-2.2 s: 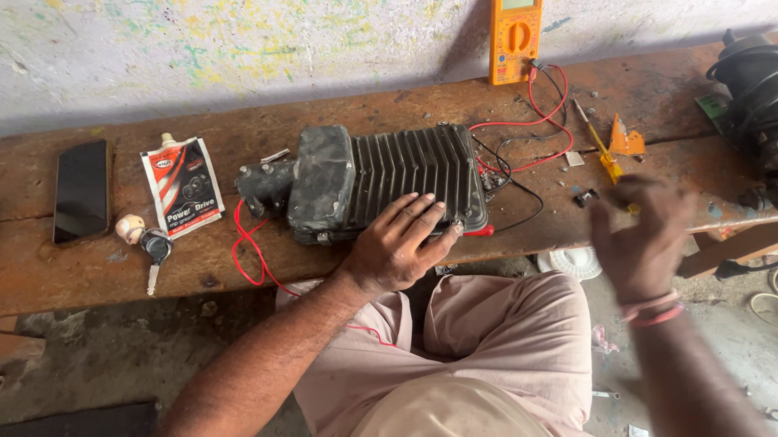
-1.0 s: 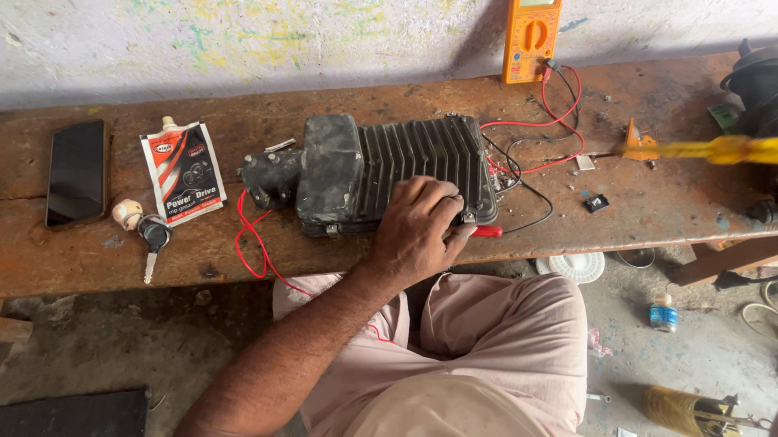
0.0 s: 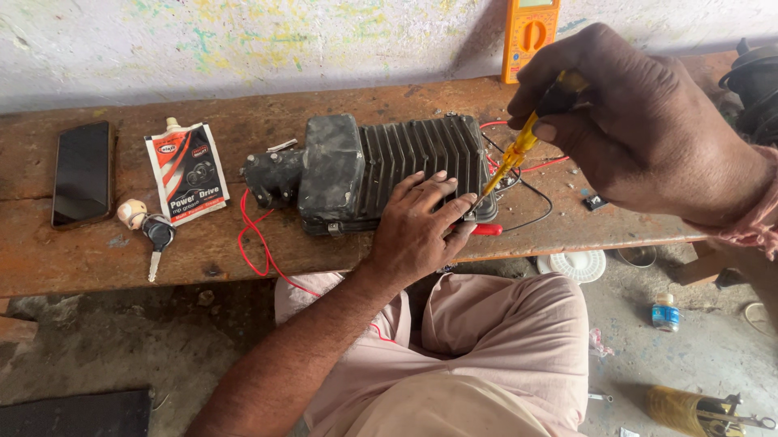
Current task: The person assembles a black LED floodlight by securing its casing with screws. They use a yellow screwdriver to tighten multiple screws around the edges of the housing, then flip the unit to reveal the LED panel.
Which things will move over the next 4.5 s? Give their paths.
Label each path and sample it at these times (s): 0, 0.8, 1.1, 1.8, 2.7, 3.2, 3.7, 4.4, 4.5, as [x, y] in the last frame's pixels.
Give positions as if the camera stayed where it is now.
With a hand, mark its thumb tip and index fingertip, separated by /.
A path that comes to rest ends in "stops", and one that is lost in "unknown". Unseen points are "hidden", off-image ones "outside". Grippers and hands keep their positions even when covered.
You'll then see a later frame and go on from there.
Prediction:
yellow screwdriver: [520, 146] [488, 149] [485, 148] [490, 146] [501, 142] [492, 149] [500, 134] [494, 144] [490, 148]
right hand: [551, 123]/[534, 82] [491, 138]/[467, 62] [484, 136]/[460, 59] [478, 142]/[467, 53] [497, 127]/[488, 38] [497, 141]/[480, 47] [490, 149]/[478, 65] [492, 134]/[470, 50] [489, 136]/[480, 46]

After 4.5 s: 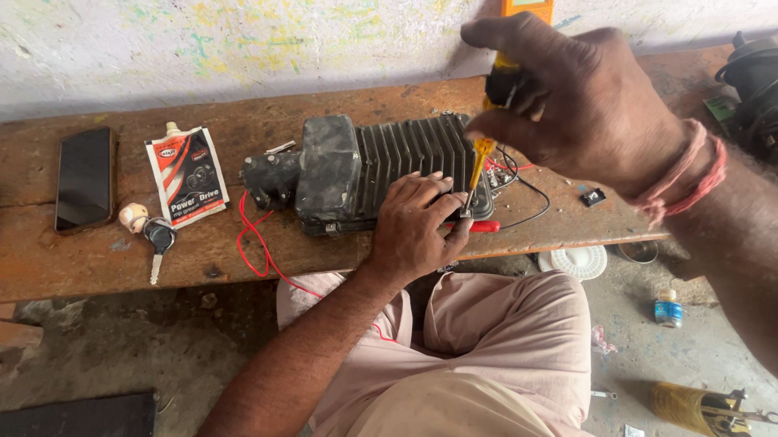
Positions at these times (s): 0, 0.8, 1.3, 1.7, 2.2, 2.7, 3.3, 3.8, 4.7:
yellow screwdriver: [485, 143] [477, 143] [474, 133] [484, 125] [482, 123] [483, 124] [477, 134] [483, 130] [484, 134]
left hand: [467, 220]/[462, 194] [466, 225]/[458, 191] [393, 174]/[364, 134] [393, 177]/[363, 140] stops
right hand: [483, 131]/[472, 40] [472, 129]/[451, 32] [495, 117]/[452, 57] [514, 116]/[495, 95] [518, 123]/[501, 104] [509, 128]/[500, 96] [486, 137]/[469, 79] [502, 124]/[478, 75] [478, 110]/[503, 57]

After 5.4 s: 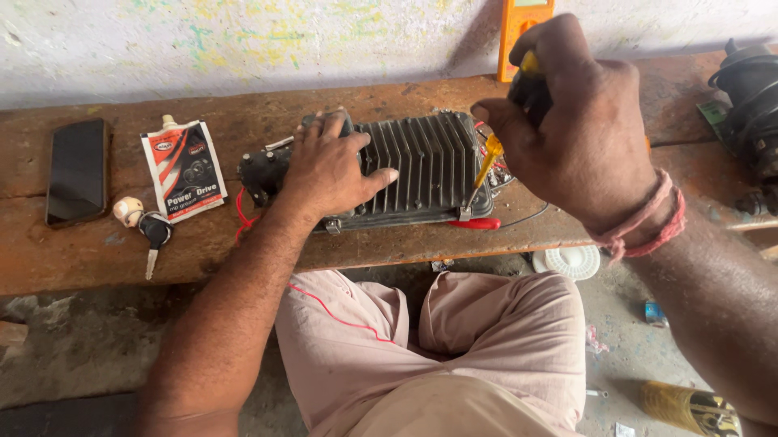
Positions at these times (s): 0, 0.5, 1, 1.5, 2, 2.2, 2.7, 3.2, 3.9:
yellow screwdriver: [494, 147] [716, 90] [664, 172] stops
black LED floodlight: [382, 169] [379, 172] [387, 168] [388, 171] [349, 83] [333, 44] [364, 100] [376, 102] [430, 157]
red floodlight power wire: [243, 225] [243, 225] [243, 225] [243, 225] [243, 225] [243, 225] [243, 225] [484, 298] [590, 298]
left hand: [394, 180]/[363, 142] [394, 181]/[363, 143] [424, 203]/[406, 150] [408, 203]/[415, 163] [370, 93]/[347, 80] [301, 20]/[279, 29] [227, 39]/[257, 74] [275, 65]/[298, 64] [353, 121]/[369, 127]
right hand: [481, 106]/[528, 60] [717, 128]/[728, 127] [600, 185]/[593, 209] [547, 217]/[538, 230] [512, 307]/[517, 309] [500, 315]/[505, 317] [435, 297]/[422, 231] [482, 291]/[472, 294] [706, 237]/[704, 223]

